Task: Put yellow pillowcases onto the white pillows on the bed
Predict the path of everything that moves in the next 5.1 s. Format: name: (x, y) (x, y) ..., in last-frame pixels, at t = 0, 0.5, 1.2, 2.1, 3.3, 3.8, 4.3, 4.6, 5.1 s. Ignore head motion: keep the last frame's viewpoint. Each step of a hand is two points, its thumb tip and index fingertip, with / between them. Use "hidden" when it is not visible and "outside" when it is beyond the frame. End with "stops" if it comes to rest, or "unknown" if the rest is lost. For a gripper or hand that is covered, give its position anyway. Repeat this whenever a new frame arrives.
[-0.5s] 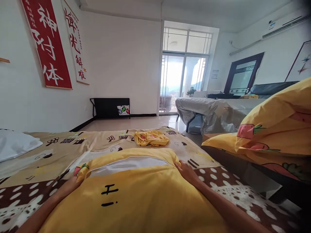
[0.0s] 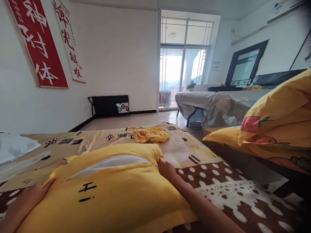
yellow pillowcase: (109, 191) (123, 182) (112, 171) (116, 156) (113, 151) (118, 148) (118, 151) (116, 151) (113, 153)
white pillow: (111, 164) (120, 160) (97, 183) (108, 174) (111, 174) (110, 175) (110, 176) (108, 177) (108, 178)

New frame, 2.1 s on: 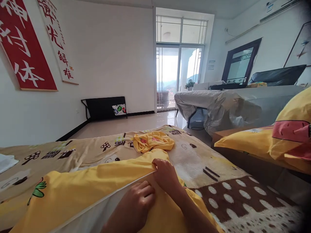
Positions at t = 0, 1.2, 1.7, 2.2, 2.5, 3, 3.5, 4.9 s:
yellow pillowcase: (109, 194) (103, 190) (110, 195) (111, 192) (108, 193) (103, 196) (104, 194) (99, 199)
white pillow: (100, 215) (104, 213) (103, 213) (103, 213) (100, 217) (100, 217) (98, 217) (98, 224)
left hand: (152, 197)/(158, 203) (155, 190)/(163, 175) unknown
right hand: (159, 172)/(153, 170) (159, 167)/(154, 162) (167, 168)/(153, 153) (170, 163)/(162, 158) (166, 163)/(161, 157) (166, 167)/(158, 159) stops

